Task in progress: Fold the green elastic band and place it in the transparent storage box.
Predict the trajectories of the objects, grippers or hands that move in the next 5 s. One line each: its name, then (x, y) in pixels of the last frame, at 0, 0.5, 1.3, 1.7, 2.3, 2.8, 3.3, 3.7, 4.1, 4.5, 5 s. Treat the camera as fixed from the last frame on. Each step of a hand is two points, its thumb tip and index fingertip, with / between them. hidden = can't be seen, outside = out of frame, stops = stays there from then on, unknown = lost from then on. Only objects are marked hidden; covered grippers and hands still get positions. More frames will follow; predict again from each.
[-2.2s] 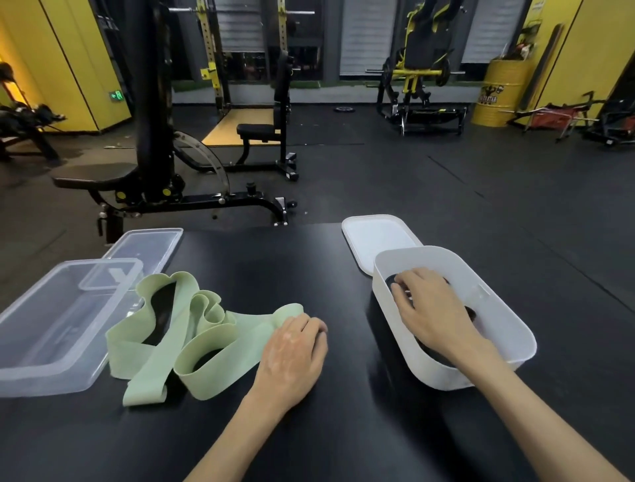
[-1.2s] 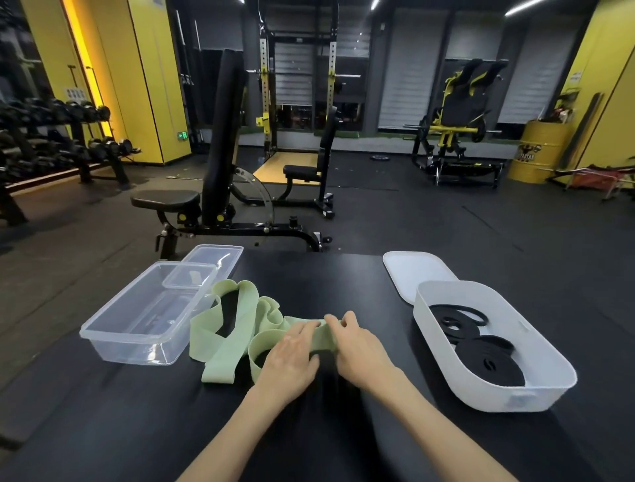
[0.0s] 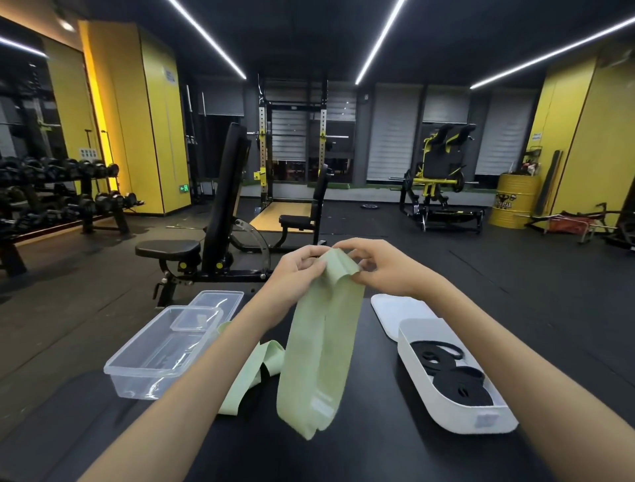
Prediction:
light green elastic band: (322, 343) (357, 305) (350, 298) (347, 311) (352, 282) (365, 305) (357, 319) (353, 331) (337, 354) (329, 374) (336, 389)
left hand: (325, 259)/(338, 254) (350, 254)/(332, 226) (340, 237)/(348, 232) (358, 241)/(348, 234) (336, 348)/(322, 340) (334, 360)/(335, 355) (343, 370)/(360, 395) (338, 374)/(331, 364) (333, 394)/(326, 399) (329, 396)/(314, 423) (330, 408)/(314, 424)
right hand: (350, 275)/(331, 252) (353, 245)/(347, 238) (362, 237)/(348, 218) (355, 229)/(343, 215) (377, 198)/(363, 195) (380, 220)/(363, 227) (377, 225)/(360, 235) (358, 253)/(349, 265) (348, 282)/(362, 289) (338, 301)/(336, 311) (340, 342)/(347, 340)

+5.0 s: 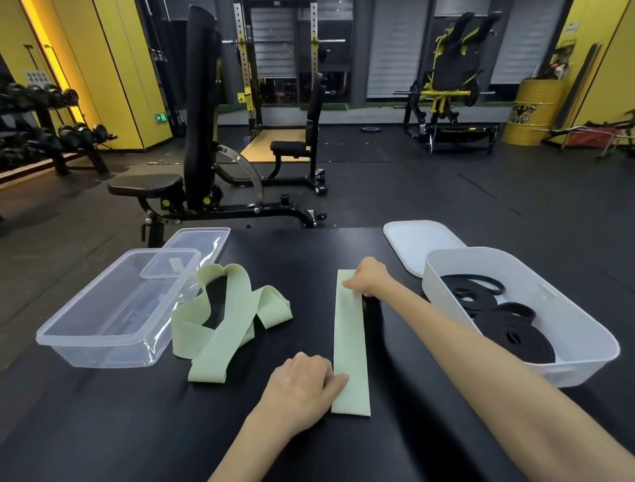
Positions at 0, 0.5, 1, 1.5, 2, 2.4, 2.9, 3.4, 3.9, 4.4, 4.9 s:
light green elastic band: (350, 340) (358, 344) (357, 347) (357, 345) (360, 347) (359, 358) (356, 363) (356, 361) (356, 366) (359, 365) (356, 375)
left hand: (345, 368)/(325, 387) (359, 386)/(333, 397) (356, 392)/(327, 397) (365, 429)/(355, 408) (353, 409)/(349, 412) (346, 412)/(342, 424) (350, 422)/(351, 421) (358, 430)/(356, 430) (350, 428)/(346, 430) (353, 432)/(349, 432) (354, 437)/(352, 439)
right hand: (351, 282)/(360, 279) (360, 275)/(350, 276) (361, 282)/(363, 269) (362, 389)/(355, 380) (370, 415)/(361, 415) (373, 417)/(371, 420) (371, 433)/(366, 435) (374, 428)/(365, 430) (377, 431)/(369, 436) (373, 433)/(369, 430) (377, 438)/(370, 437)

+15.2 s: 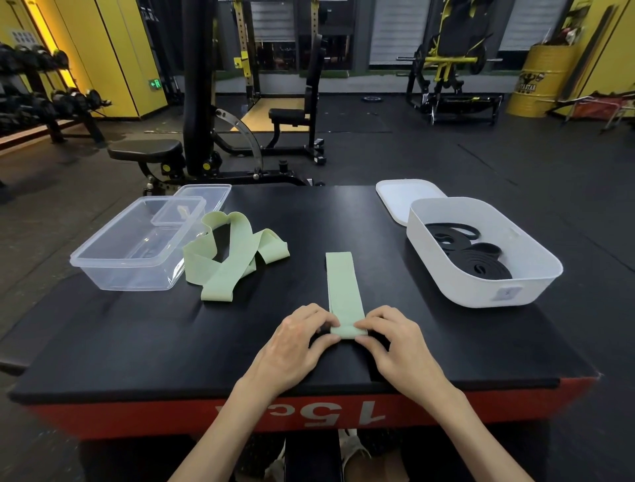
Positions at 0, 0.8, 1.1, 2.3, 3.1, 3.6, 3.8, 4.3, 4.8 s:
left hand: (338, 333)/(338, 327) (341, 330)/(338, 328) (338, 335)/(339, 326) (343, 340)/(340, 330) (348, 342)/(342, 324) (341, 341)/(338, 332) (345, 337)/(340, 331) (344, 343)/(341, 326) (345, 332)/(341, 326)

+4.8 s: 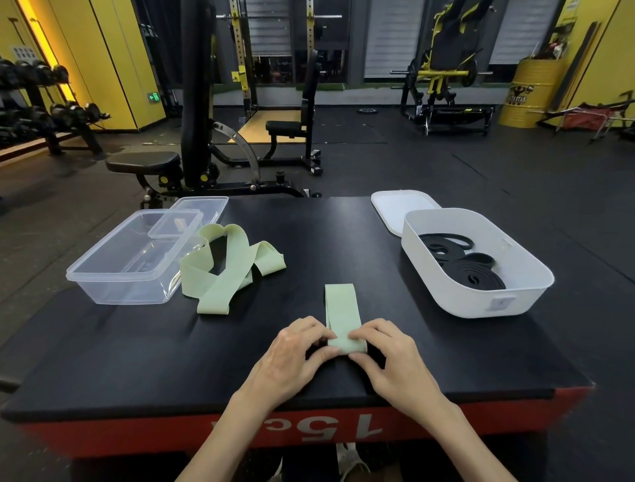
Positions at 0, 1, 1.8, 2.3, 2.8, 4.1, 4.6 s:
light green elastic band: (343, 320) (343, 321) (344, 328) (344, 328) (345, 331) (346, 338) (346, 337)
left hand: (340, 345)/(337, 338) (340, 343)/(336, 334) (343, 347)/(335, 345) (341, 356)/(337, 339) (343, 350)/(339, 340) (342, 354)/(337, 343) (345, 359)/(338, 336)

